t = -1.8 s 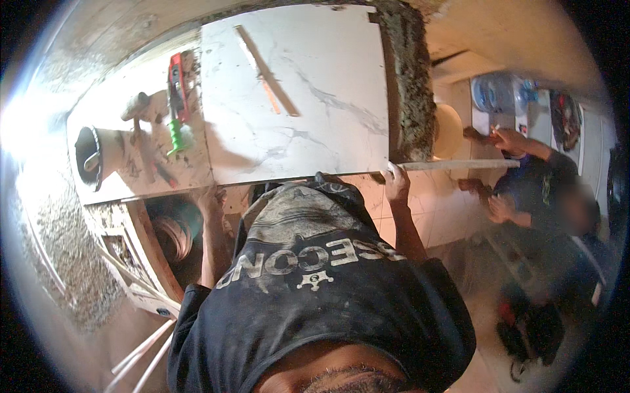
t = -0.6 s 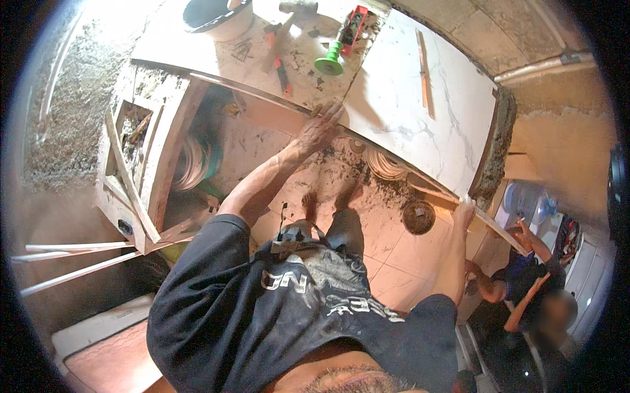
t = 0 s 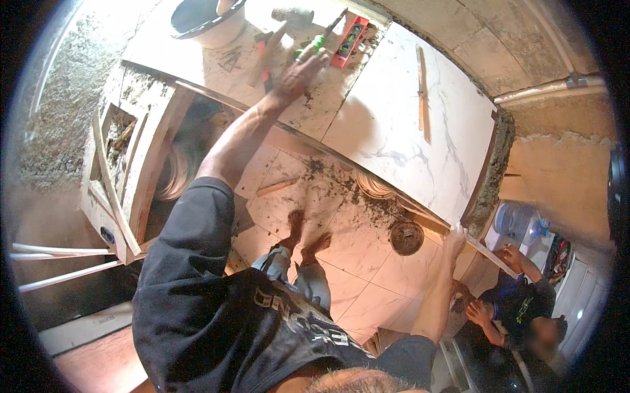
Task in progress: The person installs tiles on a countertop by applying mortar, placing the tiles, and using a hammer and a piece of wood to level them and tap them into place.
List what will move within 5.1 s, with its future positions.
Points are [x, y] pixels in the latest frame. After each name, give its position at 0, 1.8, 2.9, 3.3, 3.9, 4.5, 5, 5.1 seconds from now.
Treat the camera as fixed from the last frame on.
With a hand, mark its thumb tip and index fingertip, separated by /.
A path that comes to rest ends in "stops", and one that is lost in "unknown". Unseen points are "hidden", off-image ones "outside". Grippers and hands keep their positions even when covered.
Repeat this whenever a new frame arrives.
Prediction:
green-handled chisel: [321, 41] hidden hidden hidden hidden [310, 29] stops
long thin straightedge strip: [335, 155] [351, 133] [423, 128] [433, 126] [390, 115] [371, 140] [370, 128] [371, 126]
left hand: [310, 72]/[325, 60] [319, 137]/[320, 126] [336, 144]/[327, 136] [334, 142]/[322, 135] [322, 137]/[324, 130] [320, 134]/[324, 123] [321, 126]/[324, 120] [322, 129]/[323, 123]
right hand: [453, 227]/[458, 224] [475, 240]/[484, 241] [487, 240]/[498, 236] [492, 242]/[501, 239] [489, 239]/[497, 238] [471, 231]/[479, 228] [482, 221]/[486, 224] [483, 223]/[488, 225]

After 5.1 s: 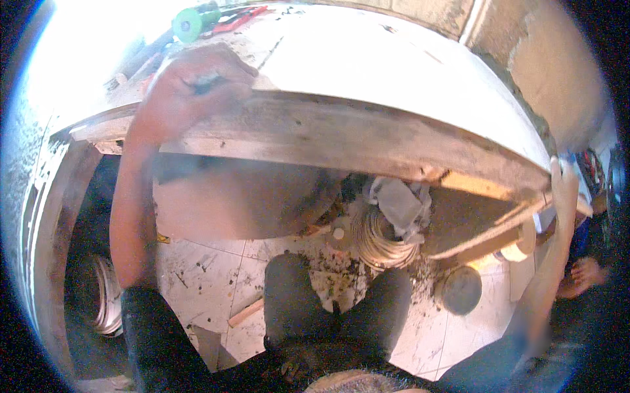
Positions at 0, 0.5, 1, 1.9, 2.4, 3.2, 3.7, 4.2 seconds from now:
orange hacksaw blade: [390, 33] [390, 33] [381, 24] [327, 34] [328, 35] [310, 95] [272, 175] [260, 242]
long thin straightedge strip: [340, 99] [331, 177] [334, 151] [332, 105] [326, 110] [287, 113] [334, 119] [343, 129]
left hand: [238, 93]/[239, 84] [265, 132]/[269, 94] [270, 131]/[268, 92] [277, 110]/[276, 89] [283, 119]/[276, 89] [251, 101]/[258, 75] [247, 98]/[260, 67] [267, 126]/[259, 66]
right hand: [553, 160]/[555, 162] [544, 185]/[543, 188] [384, 46]/[386, 42] [323, 26]/[325, 30] [320, 26]/[324, 30] [305, 66]/[312, 68] [284, 93]/[298, 102] [257, 156]/[276, 152]

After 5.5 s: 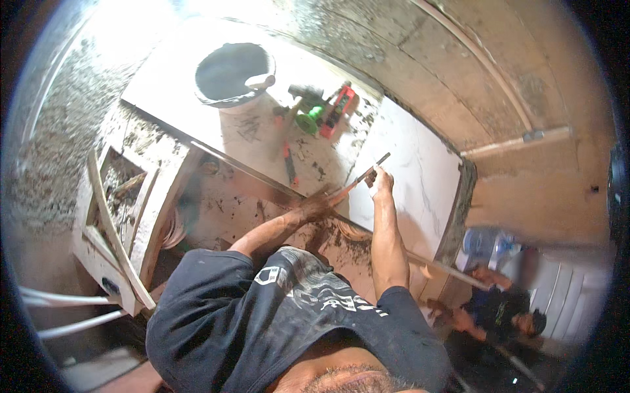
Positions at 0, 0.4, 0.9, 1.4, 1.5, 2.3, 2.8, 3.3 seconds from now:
orange hacksaw blade: [360, 178] [306, 136] [288, 134] stops
rubber mallet with wooden handle: [296, 108] [296, 108] [300, 109] [395, 220] [418, 250] [470, 279] [460, 282] [453, 272]
long thin straightedge strip: [340, 218] [341, 219] [335, 217] [339, 221] [345, 225] [350, 233] stops
left hand: [334, 215]/[343, 197] [332, 220]/[344, 197] [339, 203]/[347, 189] [322, 210]/[335, 200] [320, 208]/[334, 197] [314, 204]/[324, 192] stops
right hand: [376, 166]/[375, 168] [311, 124]/[309, 124] [291, 122]/[302, 110] [394, 233]/[394, 219] [415, 253]/[413, 248] [471, 273]/[468, 278] [459, 272]/[458, 275] [456, 264]/[454, 268]

